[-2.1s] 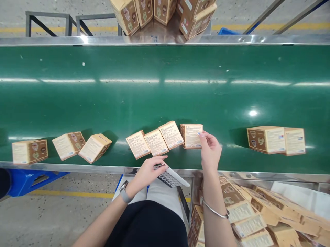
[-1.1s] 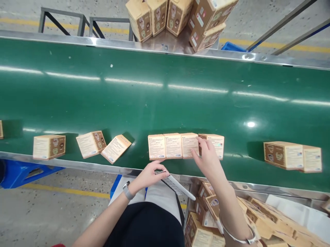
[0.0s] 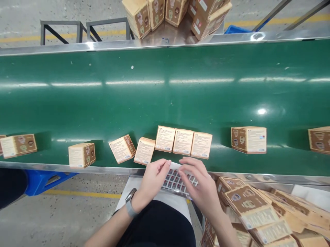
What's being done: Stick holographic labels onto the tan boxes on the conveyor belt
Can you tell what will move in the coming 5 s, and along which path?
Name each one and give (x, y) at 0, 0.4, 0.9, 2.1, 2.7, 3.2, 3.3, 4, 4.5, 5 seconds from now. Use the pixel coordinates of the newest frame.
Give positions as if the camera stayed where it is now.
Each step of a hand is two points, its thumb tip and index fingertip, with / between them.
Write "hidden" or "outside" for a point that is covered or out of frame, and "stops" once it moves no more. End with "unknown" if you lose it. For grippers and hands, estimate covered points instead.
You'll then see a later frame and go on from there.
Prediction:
holographic label sheet: (178, 181) (176, 186) (172, 188) (148, 180) (122, 185) (123, 186) (133, 188) (133, 190) (142, 190) (135, 179)
tan printed box: (183, 142) (183, 142) (183, 142) (199, 142) (158, 148) (151, 144) (149, 143) stops
tan printed box: (165, 139) (165, 139) (165, 139) (165, 139) (139, 147) (133, 143) stops
tan printed box: (144, 151) (144, 151) (144, 151) (144, 151) (120, 149) (118, 146) stops
tan printed box: (122, 149) (122, 149) (122, 149) (122, 149) (105, 147) (105, 144) stops
left hand: (172, 161)/(165, 174) (167, 165)/(164, 175) (165, 169)/(164, 179) (149, 164)/(147, 173) (115, 175)/(116, 181) (123, 171)/(118, 183) (127, 170)/(123, 181) (134, 172)/(133, 182) (136, 169)/(137, 173) (130, 167)/(131, 169)
right hand: (185, 168)/(182, 170) (208, 144)/(208, 147) (209, 142)/(210, 144) (197, 150)/(204, 127) (166, 156)/(160, 135) (156, 154)/(155, 136) (150, 159)/(149, 147) (137, 170)/(135, 170) (148, 163)/(147, 165) (171, 142)/(174, 144)

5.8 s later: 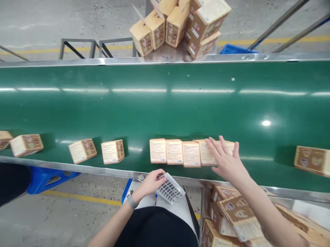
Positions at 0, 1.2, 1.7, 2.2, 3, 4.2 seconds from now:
holographic label sheet: (169, 189) (94, 224) outside hidden hidden outside
tan printed box: (207, 152) (107, 167) (221, 155) stops
tan printed box: (191, 154) (89, 170) (202, 156) stops
tan printed box: (174, 152) (68, 170) (184, 154) stops
tan printed box: (158, 151) (44, 171) (167, 153) stops
tan printed box: (113, 152) (54, 160) (43, 162) stops
tan printed box: (82, 151) (24, 166) outside stops
left hand: (166, 179)/(166, 180) (84, 203)/(74, 217) outside/(7, 212) unknown
right hand: (212, 163)/(207, 140) (105, 175)/(116, 150) unknown

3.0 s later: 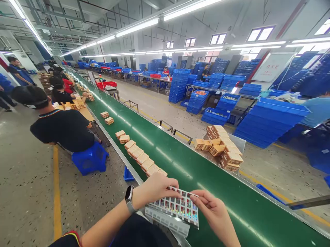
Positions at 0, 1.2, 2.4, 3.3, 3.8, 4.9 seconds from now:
holographic label sheet: (175, 207) (140, 151) outside (208, 237) (202, 225) (193, 226)
left hand: (181, 199)/(174, 194) (145, 152)/(142, 150) outside/(200, 246) (212, 237)/(204, 232) (206, 226)/(197, 221) (194, 227)/(189, 221)
right hand: (191, 197)/(186, 198) (151, 154)/(151, 155) (228, 229)/(226, 235) (222, 231)/(220, 229) (214, 230)/(212, 228) (218, 217)/(219, 227)

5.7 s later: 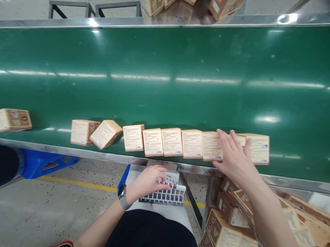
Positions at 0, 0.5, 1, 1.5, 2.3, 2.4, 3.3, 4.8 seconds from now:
holographic label sheet: (165, 190) (137, 185) (183, 200) (179, 193) (180, 184) (179, 184) (179, 185) (135, 182)
tan printed box: (212, 146) (209, 153) (192, 149) stops
tan printed box: (192, 144) (190, 149) (173, 146) (169, 145) stops
tan printed box: (172, 142) (171, 144) (153, 141) (149, 141) stops
tan printed box: (153, 142) (152, 142) (133, 141) (130, 140) stops
tan printed box: (134, 138) (134, 135) (114, 134) stops
tan printed box: (106, 134) (115, 137) (94, 137) stops
tan printed box: (84, 132) (97, 137) (76, 138) stops
left hand: (170, 190)/(162, 190) (136, 176)/(131, 183) (188, 190)/(181, 197) (187, 182)/(178, 188) (176, 185)/(166, 186) (176, 185)/(166, 186) (177, 185)/(166, 185) (141, 174)/(135, 178)
right hand: (216, 156)/(218, 130) (207, 158)/(215, 135) (191, 154)/(196, 129) (197, 180)/(192, 180) (197, 148)/(196, 150) (198, 148)/(197, 150) (215, 146)/(220, 141) (183, 142)/(188, 146)

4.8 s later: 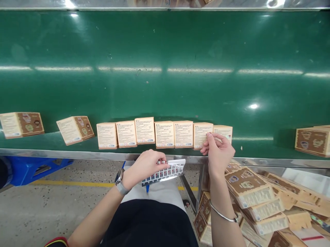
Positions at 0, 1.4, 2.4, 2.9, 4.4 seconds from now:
holographic label sheet: (164, 173) (201, 186) (208, 184) (201, 184) (196, 178)
left hand: (168, 165)/(163, 170) (199, 178)/(199, 182) (205, 180)/(207, 184) (198, 179)/(200, 184) (193, 170)/(189, 174)
right hand: (207, 132)/(209, 136) (210, 162)/(203, 153) (239, 135)/(233, 136) (239, 133)/(238, 136) (238, 138)/(234, 140)

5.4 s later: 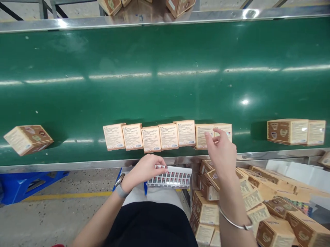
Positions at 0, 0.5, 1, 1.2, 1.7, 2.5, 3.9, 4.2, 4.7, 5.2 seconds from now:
holographic label sheet: (170, 178) (215, 167) (206, 174) (204, 175) (194, 176) (184, 168) (164, 169) (165, 167) (161, 168) (154, 172)
tan printed box: (186, 133) (242, 133) (208, 132) stops
tan printed box: (169, 136) (225, 135) (187, 132) stops
tan printed box: (151, 139) (208, 135) (168, 132) stops
tan printed box: (133, 137) (192, 130) (150, 125) stops
tan printed box: (114, 137) (176, 127) (130, 119) stops
left hand: (166, 170)/(165, 174) (210, 164)/(209, 166) (198, 170)/(199, 169) (197, 168)/(199, 168) (194, 163)/(193, 169) (175, 162)/(174, 167) (163, 158)/(162, 164) (154, 156)/(152, 162) (151, 157)/(150, 164) (141, 159)/(139, 164)
right hand: (203, 131)/(212, 127) (227, 140)/(237, 119) (205, 154)/(196, 149) (206, 162)/(199, 162) (204, 166)/(199, 169) (204, 131)/(203, 133) (173, 162)/(169, 165) (197, 133)/(197, 135) (192, 130)/(193, 132) (206, 126)/(219, 123)

